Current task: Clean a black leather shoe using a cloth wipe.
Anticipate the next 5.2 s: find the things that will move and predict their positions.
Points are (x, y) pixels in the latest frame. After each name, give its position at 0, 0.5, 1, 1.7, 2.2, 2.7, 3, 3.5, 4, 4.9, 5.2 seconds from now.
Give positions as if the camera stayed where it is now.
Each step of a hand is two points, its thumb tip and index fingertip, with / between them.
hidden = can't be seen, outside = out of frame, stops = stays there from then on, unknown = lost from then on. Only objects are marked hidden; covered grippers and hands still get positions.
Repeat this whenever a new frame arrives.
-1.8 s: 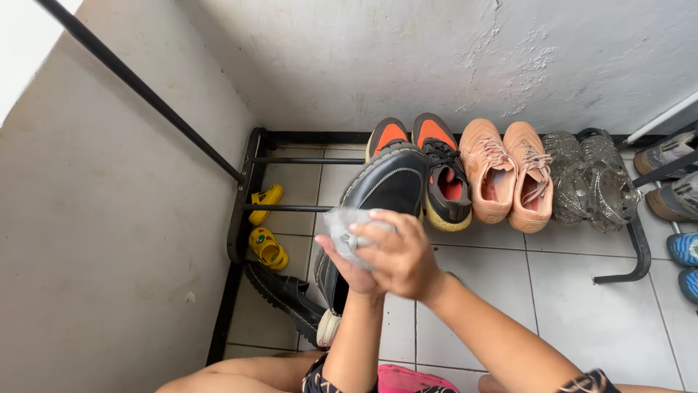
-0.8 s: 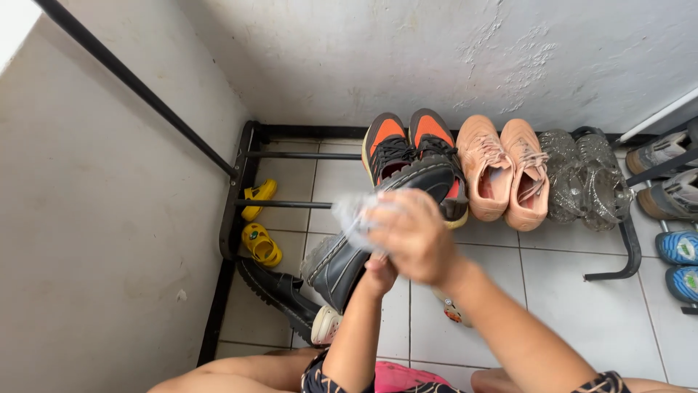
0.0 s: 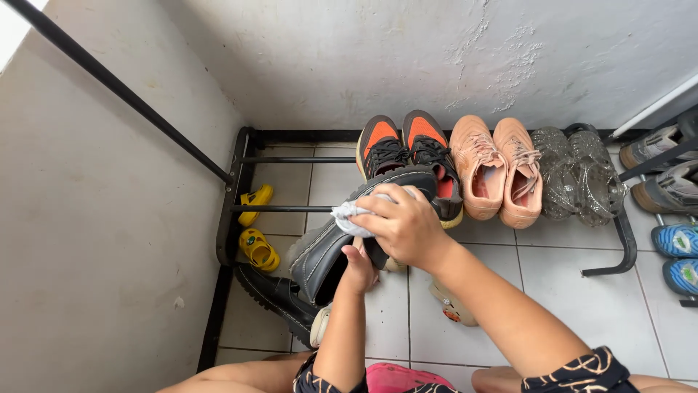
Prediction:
black leather buckle shoe: (351, 236) (348, 237) (356, 229) (368, 207) (393, 219) (365, 208) (363, 205) (371, 215) (373, 231) (372, 236) (381, 233)
gray cloth wipe: (356, 215) (357, 212) (391, 194) (410, 225) (431, 152) (413, 243) (387, 230) (400, 197) (403, 189) (429, 185) (464, 166)
left hand: (339, 250)/(373, 209) (348, 251)/(380, 214) (329, 239)/(388, 214) (302, 224)/(357, 188) (328, 224)/(382, 199) (309, 224)/(349, 191) (317, 227)/(359, 198) (304, 223)/(367, 193) (323, 250)/(387, 202) (377, 265)/(414, 234) (357, 266)/(404, 221)
right hand: (370, 226)/(355, 218) (376, 221)/(359, 214) (409, 209)/(393, 201) (435, 235)/(433, 225) (446, 181)/(437, 159) (434, 255)/(424, 240) (385, 257)/(391, 240) (416, 220)/(415, 210) (430, 205)/(420, 198) (447, 212)/(445, 200) (476, 187)/(474, 174)

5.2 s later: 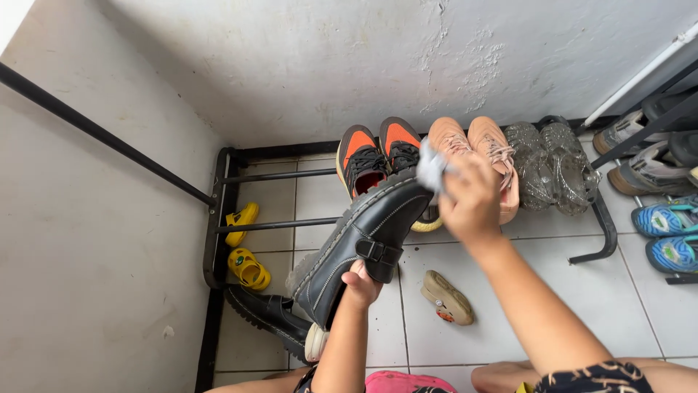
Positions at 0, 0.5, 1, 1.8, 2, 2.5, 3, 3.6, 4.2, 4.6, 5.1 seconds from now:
black leather buckle shoe: (362, 242) (364, 238) (366, 232) (374, 218) (366, 231) (369, 233) (372, 235) (381, 235) (383, 242) (381, 238) (378, 237)
gray cloth wipe: (432, 169) (429, 169) (415, 163) (368, 251) (411, 177) (392, 177) (387, 176) (408, 161) (394, 197) (417, 169) (412, 168)
left hand: (340, 277)/(385, 227) (335, 267)/(384, 223) (316, 253)/(371, 210) (310, 245)/(372, 225) (302, 239)/(366, 202) (306, 237)/(369, 204) (313, 238)/(376, 204) (319, 237)/(383, 203) (323, 242)/(388, 211) stops
right hand: (446, 188)/(443, 176) (442, 189)/(437, 179) (425, 190)/(419, 183) (386, 251)/(382, 244) (423, 198)/(413, 190) (406, 191)/(395, 181) (409, 195)/(394, 187) (426, 185)/(412, 169) (422, 214)/(406, 202) (434, 191)/(425, 176) (429, 193)/(412, 180)

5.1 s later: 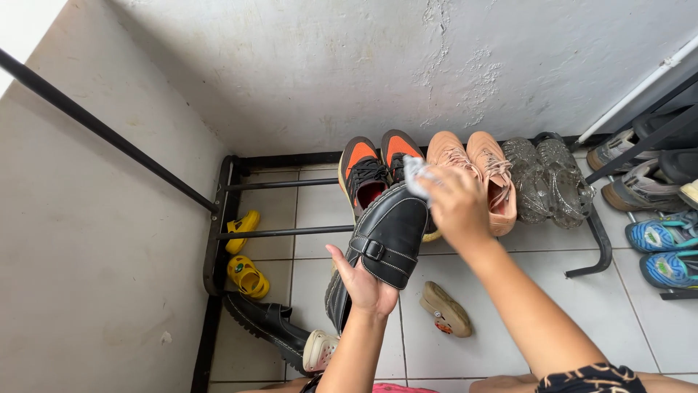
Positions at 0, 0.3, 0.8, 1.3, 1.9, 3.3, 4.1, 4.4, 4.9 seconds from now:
black leather buckle shoe: (382, 242) (388, 226) (391, 243) (401, 237) (396, 262) (379, 225) (381, 225) (377, 232) (386, 210)
gray cloth wipe: (417, 176) (370, 275) (424, 184) (391, 266) (404, 239) (379, 206) (375, 206) (396, 194) (374, 229)
left hand: (327, 245)/(388, 216) (322, 245)/(379, 239) (332, 241)/(393, 217) (349, 241)/(403, 238) (352, 240)/(408, 227) (333, 194)/(395, 189) (333, 203)/(396, 195) (331, 213)/(393, 202) (321, 214)/(382, 203)
right hand: (433, 200)/(416, 187) (389, 299)/(372, 286) (440, 207)/(424, 189) (409, 283)/(397, 272) (429, 262)/(407, 246) (401, 229)/(381, 212) (398, 227)/(379, 213) (412, 214)/(397, 200) (394, 251)/(375, 241)

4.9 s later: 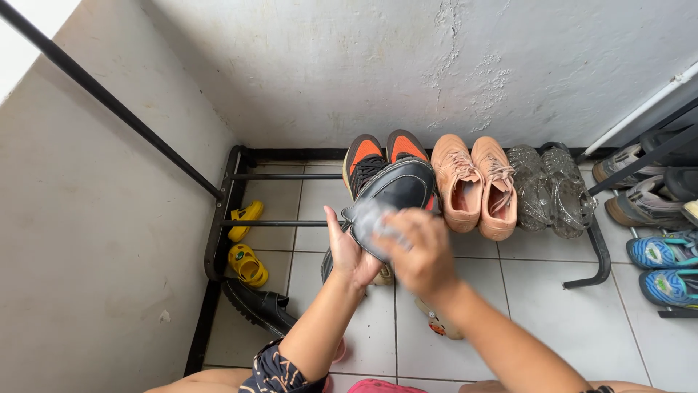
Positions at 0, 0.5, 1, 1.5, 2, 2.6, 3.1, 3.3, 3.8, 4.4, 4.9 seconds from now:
black leather buckle shoe: (387, 207) (386, 225) (381, 225) (378, 212) (350, 224) (354, 232) (366, 229) (375, 218) (359, 207) (381, 217) (383, 214)
gray cloth wipe: (374, 224) (428, 163) (407, 189) (383, 274) (348, 222) (417, 178) (458, 157) (431, 185) (411, 236) (429, 176) (416, 234)
left hand: (323, 208)/(383, 200) (323, 214)/(382, 201) (319, 218)/(376, 201) (307, 212)/(370, 195) (396, 263)/(397, 231) (372, 258)/(391, 229) (337, 252)/(387, 219) (330, 234)/(390, 215) (299, 222)/(363, 188) (316, 210)/(380, 195) (317, 214)/(381, 194)
right hand: (392, 246)/(374, 235) (436, 184)/(427, 165) (413, 215)/(405, 193) (395, 291)/(385, 281) (374, 245)/(363, 226) (425, 203)/(422, 182) (462, 178)/(462, 162) (437, 212)/(436, 199) (424, 253)/(416, 241) (430, 195)/(432, 180) (418, 205)/(413, 184)

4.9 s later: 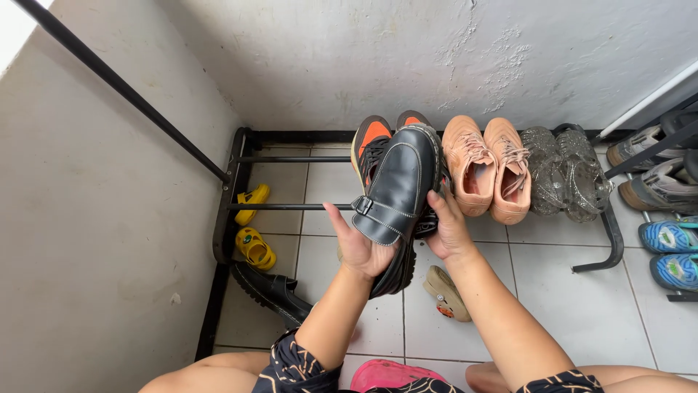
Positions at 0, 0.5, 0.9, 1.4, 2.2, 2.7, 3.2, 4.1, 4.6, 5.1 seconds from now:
black leather buckle shoe: (395, 202) (381, 203) (358, 199) (369, 214) (392, 225) (383, 233) (371, 207) (397, 259) (390, 229) (388, 223)
gray cloth wipe: (428, 223) (433, 135) (373, 193) (370, 208) (414, 251) (380, 180) (371, 296) (423, 197) (437, 136) (403, 185)
left hand: (326, 201)/(392, 181) (346, 222)/(388, 205) (324, 213)/(376, 190) (306, 198)/(371, 182) (337, 202)/(411, 197) (324, 195)/(398, 196) (315, 192)/(383, 186) (358, 187)/(431, 213) (348, 159)/(416, 190) (338, 156)/(413, 181)
right hand: (431, 193)/(425, 170) (439, 144)/(432, 121) (371, 222)/(373, 204) (397, 232)/(384, 213) (421, 248)/(410, 230) (371, 203)/(369, 167) (383, 310)/(366, 296) (426, 221)/(417, 191) (436, 164)/(430, 137) (413, 208)/(406, 183)

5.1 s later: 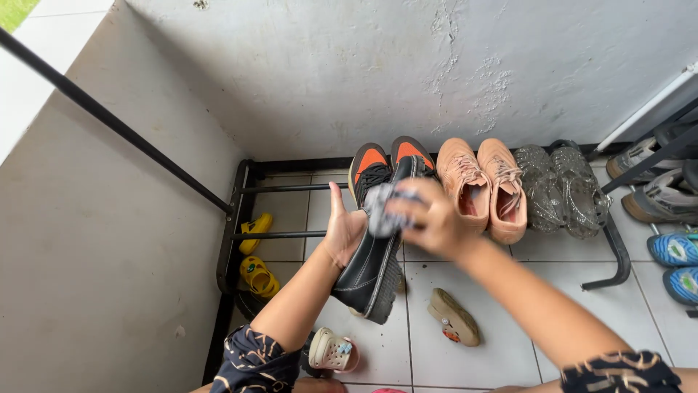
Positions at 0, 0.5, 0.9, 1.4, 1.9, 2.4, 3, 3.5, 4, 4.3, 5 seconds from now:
black leather buckle shoe: (380, 246) (385, 224) (394, 250) (380, 254) (381, 233) (384, 252) (380, 227) (383, 261) (383, 250) (386, 255) (380, 233)
gray cloth wipe: (388, 209) (364, 293) (419, 157) (388, 197) (358, 307) (399, 176) (361, 302) (383, 194) (391, 215) (384, 182) (400, 151)
left hand: (328, 183)/(402, 204) (328, 189)/(399, 199) (343, 197)/(416, 219) (327, 198)/(401, 209) (323, 202)/(397, 209) (331, 207)/(406, 218) (320, 203)/(394, 206) (329, 210)/(404, 219) (330, 207)/(403, 215) (330, 210)/(403, 213) (327, 211)/(399, 214)
right hand: (400, 230)/(390, 207) (382, 306)/(361, 287) (427, 178)/(419, 152) (398, 216)/(388, 193) (367, 336)/(351, 318) (411, 195)/(404, 168) (379, 310)/(362, 307) (393, 219)/(385, 193) (394, 235)/(386, 213) (392, 202)/(382, 178) (405, 167)/(401, 138)

